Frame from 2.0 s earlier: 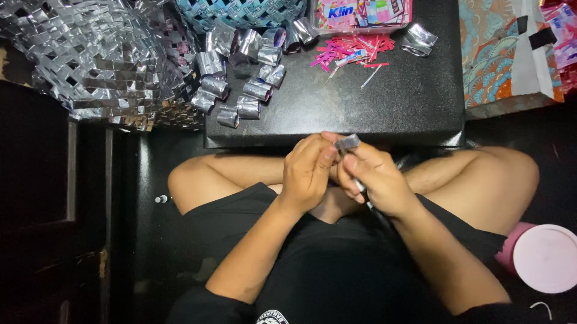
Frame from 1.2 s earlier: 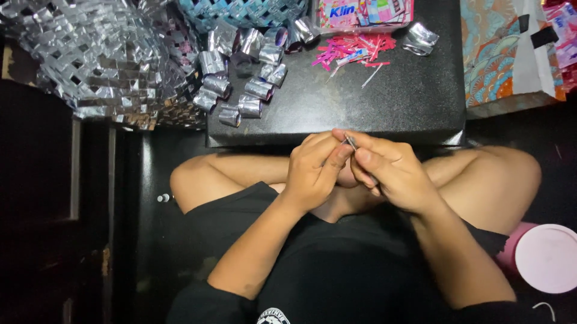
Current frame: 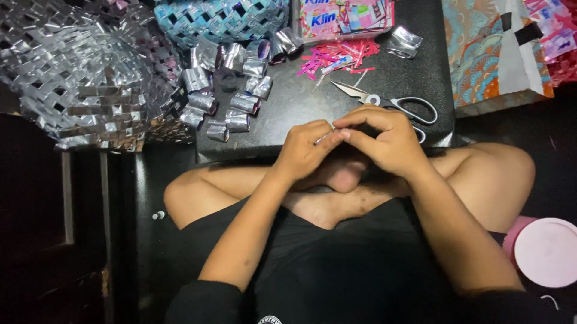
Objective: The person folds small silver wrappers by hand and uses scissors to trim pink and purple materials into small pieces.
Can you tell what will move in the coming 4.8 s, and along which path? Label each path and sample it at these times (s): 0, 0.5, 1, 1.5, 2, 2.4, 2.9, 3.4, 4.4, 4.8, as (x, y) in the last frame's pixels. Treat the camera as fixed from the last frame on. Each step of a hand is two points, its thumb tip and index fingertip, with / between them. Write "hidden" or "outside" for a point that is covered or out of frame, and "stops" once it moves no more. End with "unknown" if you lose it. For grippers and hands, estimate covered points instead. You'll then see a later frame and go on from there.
scissors with black and white handles: (382, 104) (382, 104) (382, 104) (382, 104) (382, 104) (390, 98) (407, 106) stops
small flat silver wrapper: (326, 134) (400, 59) (408, 57) stops
silver wrapper with pink inside: (288, 40) (288, 40) (288, 40) (288, 40) (288, 40) (295, 42) (284, 46) (326, 85) (334, 105) (332, 89)
left hand: (342, 132)/(329, 148) (299, 92)/(315, 118) (292, 89)/(313, 118) (291, 87)/(311, 113) (306, 72)/(293, 51) (294, 55)/(289, 35) (289, 67)/(285, 40) (321, 93)/(322, 90) (323, 91)/(333, 83) (334, 97)/(332, 76)
right hand: (342, 136)/(339, 126) (412, 70)/(414, 69) (427, 38)/(427, 24) (397, 59)/(419, 17) (391, 96)/(401, 86) (388, 111)/(397, 94) (340, 115)/(340, 104) (329, 93)/(337, 71) (347, 92)/(341, 81) (348, 84)/(350, 72)

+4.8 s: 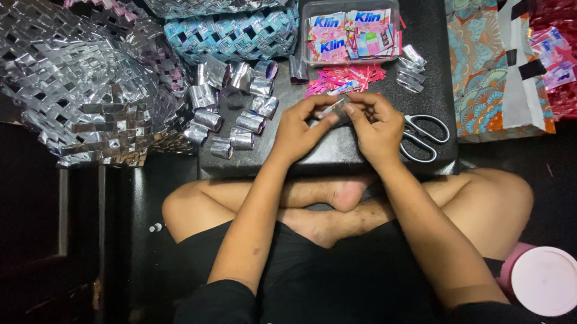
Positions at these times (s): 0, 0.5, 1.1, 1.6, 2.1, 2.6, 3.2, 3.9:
left hand: (336, 119)/(335, 100) (332, 122)/(325, 93) (332, 124)/(326, 108) (324, 115)/(325, 106) (324, 116)/(324, 104) (323, 117)/(329, 108) (325, 115)/(324, 103) (326, 107)/(325, 97)
right hand: (350, 107)/(352, 96) (343, 116)/(349, 97) (337, 117)/(344, 98) (343, 116)/(349, 98) (348, 113)/(346, 104) (353, 114)/(347, 107) (341, 113)/(346, 101) (341, 110)/(346, 106)

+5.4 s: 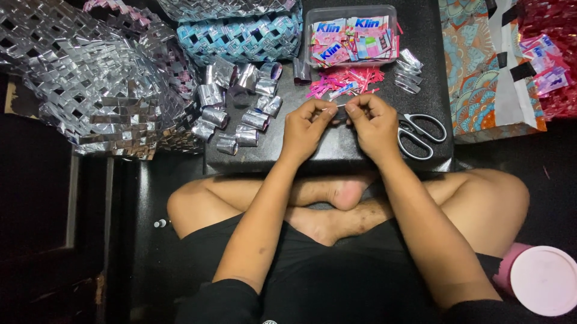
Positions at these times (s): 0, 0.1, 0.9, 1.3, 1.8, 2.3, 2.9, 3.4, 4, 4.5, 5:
scissors with black and white handles: (405, 128) (405, 128) (405, 128) (405, 128) (405, 128) (405, 128) (405, 128) (397, 128) (349, 153) (357, 151) (368, 149)
left hand: (332, 112)/(335, 108) (330, 110)/(332, 106) (333, 113)/(331, 100) (334, 117)/(330, 101) (335, 117)/(333, 103) (335, 115)/(333, 107) (331, 112)/(331, 108) (329, 109)/(329, 105) (327, 107)/(328, 103) (328, 110)/(336, 122) (334, 113)/(341, 126)
right hand: (349, 105)/(348, 107) (348, 104)/(349, 107) (350, 103)/(350, 107) (351, 103)/(350, 107) (352, 105)/(352, 106) (345, 110)/(348, 109) (362, 109)/(375, 100) (381, 119)/(393, 104) (340, 119)/(330, 118) (351, 117)/(338, 101) (367, 115)/(354, 96)

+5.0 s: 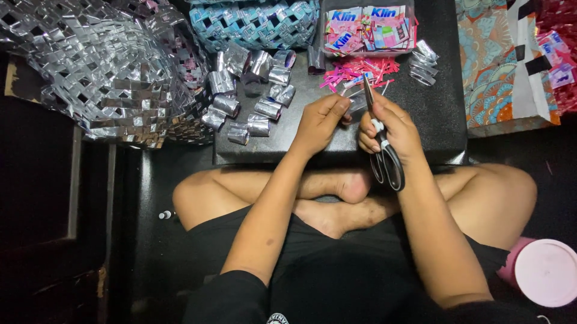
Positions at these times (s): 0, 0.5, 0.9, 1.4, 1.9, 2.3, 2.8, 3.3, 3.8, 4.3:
scissors with black and white handles: (380, 137) (408, 133) (385, 132) (365, 144) (377, 143) (376, 144) (466, 109) (426, 114) stops
silver wrapper with pink inside: (356, 101) (366, 109) (353, 108) (337, 99) (351, 97) (352, 98) (346, 96) (349, 100) (336, 95) (349, 99)
left hand: (346, 101)/(352, 115) (353, 107)/(352, 124) (356, 115)/(349, 116) (334, 99)/(330, 94) (343, 107)/(333, 98) (349, 103)/(350, 116) (334, 101)/(333, 119) (340, 103)/(337, 124) (324, 93)/(334, 119) (341, 102)/(341, 120)
right hand: (379, 104)/(367, 84) (389, 99)/(386, 91) (370, 103)/(373, 104) (365, 103)/(354, 108) (359, 112)/(345, 112) (365, 106)/(356, 120) (471, 57)/(451, 42) (395, 106)/(397, 88) (346, 108)/(347, 102) (355, 106)/(359, 105)

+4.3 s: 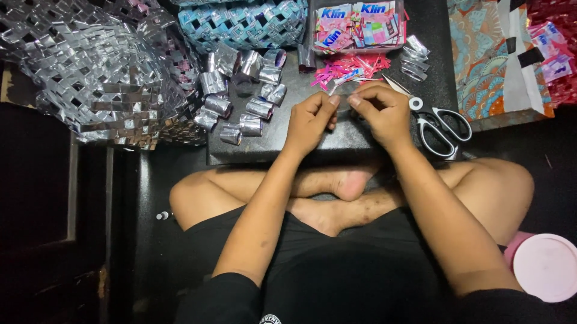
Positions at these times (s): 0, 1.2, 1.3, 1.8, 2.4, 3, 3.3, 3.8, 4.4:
silver wrapper with pink inside: (344, 95) (336, 99) (336, 99) (337, 102) (340, 102) (337, 101) (338, 101) (341, 109) (344, 138)
left hand: (336, 98)/(336, 116) (338, 107)/(331, 92) (337, 107)/(331, 92) (340, 109)/(334, 95) (338, 107)/(339, 98) (333, 107)/(329, 96) (333, 107)/(330, 97) (335, 109)/(335, 99) (338, 144)/(344, 127)
right hand: (351, 102)/(355, 101) (352, 104)/(355, 92) (351, 105)/(354, 95) (353, 102)/(351, 101) (342, 103)/(345, 101) (351, 98)/(354, 92) (352, 99)/(353, 98) (347, 109)/(351, 109) (350, 130)/(355, 136)

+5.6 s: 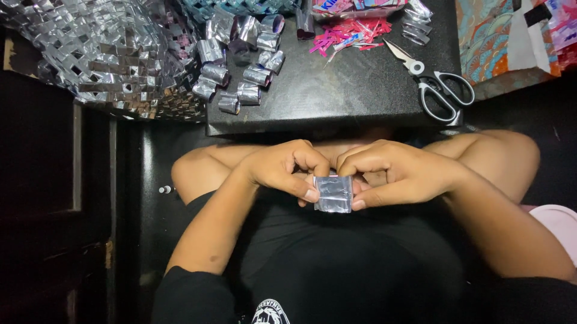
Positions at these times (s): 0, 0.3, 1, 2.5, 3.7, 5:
silver wrapper with pink inside: (334, 193) (344, 192) (351, 180) (344, 201) (332, 207) (352, 178)
left hand: (317, 202)/(313, 198) (318, 195)/(326, 199) (334, 179)/(335, 190) (327, 212)/(322, 210) (327, 206)/(313, 204) (347, 203)/(339, 201)
right hand: (350, 205)/(351, 200) (359, 195)/(361, 189) (365, 186)/(360, 175) (344, 200)/(361, 193) (354, 222)/(365, 215) (357, 167)/(354, 148)

